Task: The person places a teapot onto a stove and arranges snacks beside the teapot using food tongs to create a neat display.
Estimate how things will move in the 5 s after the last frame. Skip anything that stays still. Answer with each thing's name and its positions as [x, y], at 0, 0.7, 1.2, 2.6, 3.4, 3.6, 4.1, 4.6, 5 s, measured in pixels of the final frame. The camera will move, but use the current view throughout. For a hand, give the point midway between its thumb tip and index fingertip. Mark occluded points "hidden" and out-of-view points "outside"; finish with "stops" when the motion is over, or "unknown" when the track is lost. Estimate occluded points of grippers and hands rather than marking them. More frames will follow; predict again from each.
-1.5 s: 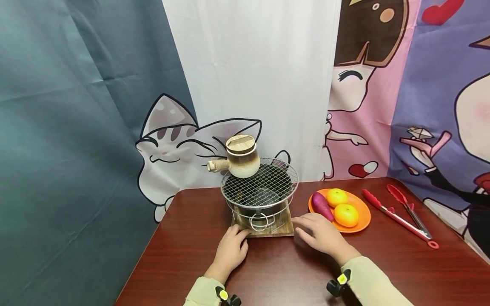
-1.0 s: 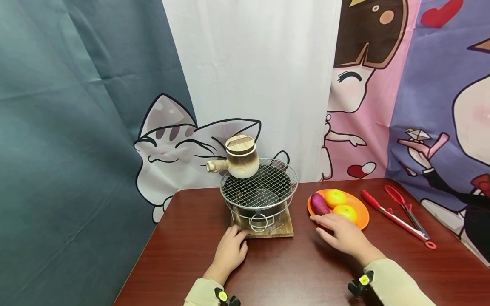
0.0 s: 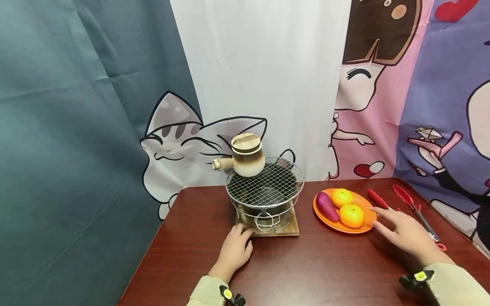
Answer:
red and steel food tongs: [406, 211] [406, 211] [406, 212] [405, 211] [408, 213] [409, 211] [411, 204] [412, 201] [408, 204]
right hand: [374, 219] [399, 211] [418, 213] [415, 220] [419, 224] [421, 221] [429, 212] [432, 209] [428, 213]

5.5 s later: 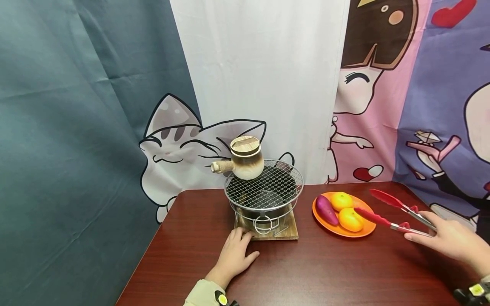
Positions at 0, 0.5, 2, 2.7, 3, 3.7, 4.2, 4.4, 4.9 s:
red and steel food tongs: [399, 218] [391, 226] [383, 230] [385, 228] [385, 225] [383, 218] [380, 211] [378, 208] [374, 200]
orange mandarin: [351, 219] [351, 219] [352, 219] [353, 218] [353, 215] [351, 209] [347, 202] [345, 199] [341, 192]
right hand: [418, 225] [410, 232] [400, 235] [402, 234] [402, 230] [401, 223] [397, 215] [395, 212] [390, 203]

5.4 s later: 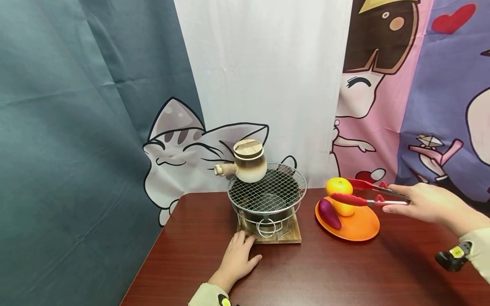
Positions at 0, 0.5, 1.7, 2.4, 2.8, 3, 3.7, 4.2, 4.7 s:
red and steel food tongs: [371, 196] [371, 186] [349, 175] [330, 173] [321, 171] [317, 171] [307, 172] stops
orange mandarin: [339, 189] [339, 179] [319, 170] [303, 169] [295, 168] [291, 167] [282, 169] stops
right hand: [388, 199] [389, 190] [363, 178] [342, 175] [332, 173] [327, 173] [318, 173] stops

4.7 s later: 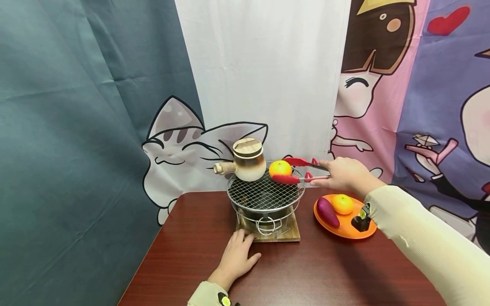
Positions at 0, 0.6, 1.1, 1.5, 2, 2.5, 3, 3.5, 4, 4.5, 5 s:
red and steel food tongs: [305, 172] [317, 169] [342, 172] [357, 178] [366, 188] [370, 197] [370, 205] [369, 208] stops
right hand: [315, 173] [330, 172] [356, 176] [372, 183] [383, 194] [385, 202] [384, 210] [383, 213] [383, 215] stops

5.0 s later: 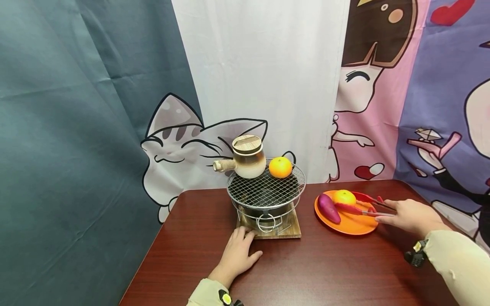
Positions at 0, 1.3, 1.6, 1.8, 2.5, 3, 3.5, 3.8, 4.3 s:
red and steel food tongs: [369, 207] [376, 192] [374, 187] [372, 184] [364, 178] [357, 173] [347, 174] [339, 176] [330, 179]
orange mandarin: [345, 200] [349, 184] [348, 179] [346, 177] [335, 171] [328, 168] [316, 169] [309, 171] [300, 176]
right hand: [382, 212] [390, 197] [389, 191] [388, 189] [378, 181] [372, 177] [361, 177] [353, 179] [344, 182]

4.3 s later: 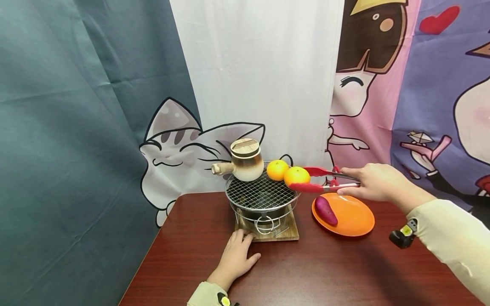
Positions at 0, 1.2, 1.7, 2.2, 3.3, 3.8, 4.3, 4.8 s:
red and steel food tongs: [327, 181] [311, 184] [308, 185] [307, 185] [346, 186] [353, 196] [348, 210] [349, 215]
orange mandarin: [297, 178] [282, 183] [279, 184] stops
right hand: [340, 183] [323, 186] [319, 186] [320, 186] [362, 190] [368, 201] [363, 214] [362, 219]

